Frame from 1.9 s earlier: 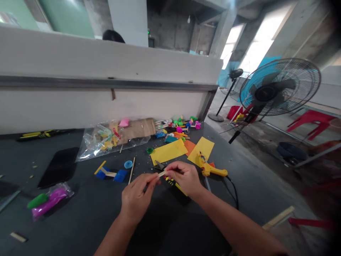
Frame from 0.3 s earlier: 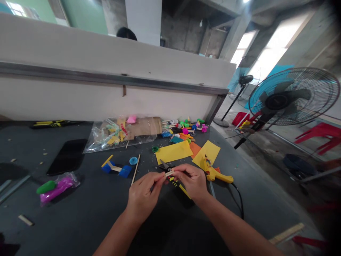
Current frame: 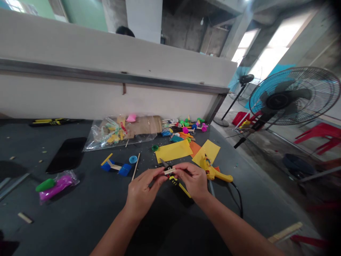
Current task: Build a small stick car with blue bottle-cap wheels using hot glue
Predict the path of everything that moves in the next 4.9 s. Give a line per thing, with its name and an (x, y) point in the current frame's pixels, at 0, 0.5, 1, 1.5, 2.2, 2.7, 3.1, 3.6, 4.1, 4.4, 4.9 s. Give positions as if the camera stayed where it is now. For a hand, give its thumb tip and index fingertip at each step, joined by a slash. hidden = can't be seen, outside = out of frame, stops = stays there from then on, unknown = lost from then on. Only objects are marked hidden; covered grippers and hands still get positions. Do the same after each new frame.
short wooden stick pieces: (169, 171) (170, 173) (169, 173) (169, 174) (168, 172) (162, 170) (133, 174) (133, 165) (137, 162) (137, 161) (132, 164)
left hand: (163, 176)/(165, 171) (164, 178)/(167, 177) (163, 178)/(166, 175) (164, 178)/(168, 175) (163, 176)/(165, 172) (155, 173)/(158, 171) (129, 180)/(132, 177) (130, 172)/(132, 169) (134, 165)/(136, 165) (134, 166)/(136, 166) (128, 168)/(132, 165)
right hand: (174, 170)/(172, 169) (173, 172)/(172, 171) (173, 174)/(171, 167) (174, 174)/(170, 171) (174, 173)/(171, 172) (167, 170)/(165, 168) (141, 174)/(140, 172) (140, 163)/(138, 162) (145, 162)/(143, 162) (145, 161)/(143, 162) (137, 166)/(138, 164)

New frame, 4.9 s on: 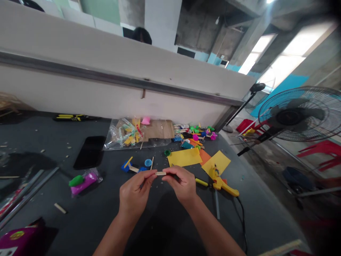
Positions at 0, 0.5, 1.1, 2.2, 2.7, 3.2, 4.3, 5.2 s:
short wooden stick pieces: (161, 174) (162, 172) (159, 175) (149, 161) stops
long thin wooden stick: (152, 164) (152, 164) (152, 164) (152, 164) (152, 169) (152, 169) (168, 186) (160, 179)
left hand: (155, 176)/(157, 172) (157, 174)/(159, 173) (154, 178)/(155, 176) (151, 186)/(155, 185) (149, 184)/(150, 183) (149, 183)/(147, 186) (158, 207)/(160, 210) (143, 196)/(143, 200)
right hand: (164, 175)/(163, 173) (166, 172)/(166, 172) (163, 174)/(161, 174) (152, 162)/(150, 159) (166, 157)/(163, 151) (171, 178)/(167, 172) (173, 171)/(171, 171) (154, 161)/(149, 158)

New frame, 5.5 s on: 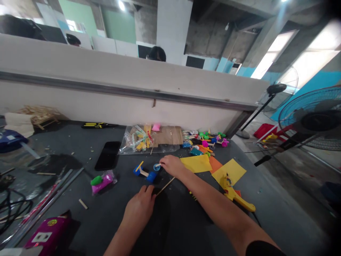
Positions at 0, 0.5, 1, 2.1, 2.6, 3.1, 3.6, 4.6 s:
short wooden stick pieces: (158, 166) (173, 174) (179, 178) (180, 170) (179, 169) (180, 172) (178, 169) (177, 169)
left hand: (152, 194)/(153, 190) (164, 181)/(164, 172) (174, 180)/(176, 179) (175, 173)/(178, 171) (172, 172)/(176, 171) (174, 174)/(178, 173) (171, 172)/(174, 169) (171, 171)/(174, 166)
right hand: (162, 164)/(160, 165) (179, 176)/(176, 174) (183, 179)/(180, 176) (181, 172)/(179, 166) (179, 171)/(178, 168) (180, 171)/(179, 171) (182, 170)/(179, 165) (179, 170)/(178, 168)

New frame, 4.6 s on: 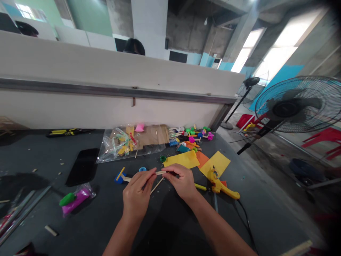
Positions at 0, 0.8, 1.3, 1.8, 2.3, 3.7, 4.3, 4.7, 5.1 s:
short wooden stick pieces: (160, 173) (160, 174) (160, 175) (161, 174) (165, 178) (159, 177) stops
yellow hot glue gun: (220, 186) (220, 186) (220, 186) (220, 186) (220, 186) hidden (196, 194) (194, 197) (193, 195)
left hand: (154, 176)/(157, 171) (154, 177)/(157, 174) (155, 178)/(159, 176) (156, 179)/(159, 175) (162, 183)/(164, 179) (159, 182)/(159, 179) stops
right hand: (163, 173)/(161, 172) (164, 174)/(162, 172) (164, 174)/(162, 174) (165, 173)/(163, 173) (166, 180)/(164, 179) unknown

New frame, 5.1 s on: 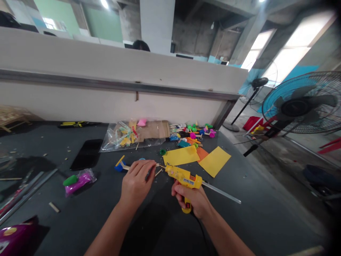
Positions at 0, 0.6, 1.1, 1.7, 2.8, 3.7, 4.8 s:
right hand: (174, 186)/(175, 193) (175, 186)/(177, 195) (176, 186)/(178, 197) (176, 188)/(179, 199) (176, 187)/(180, 199) (177, 185)/(181, 199) (177, 181)/(177, 192)

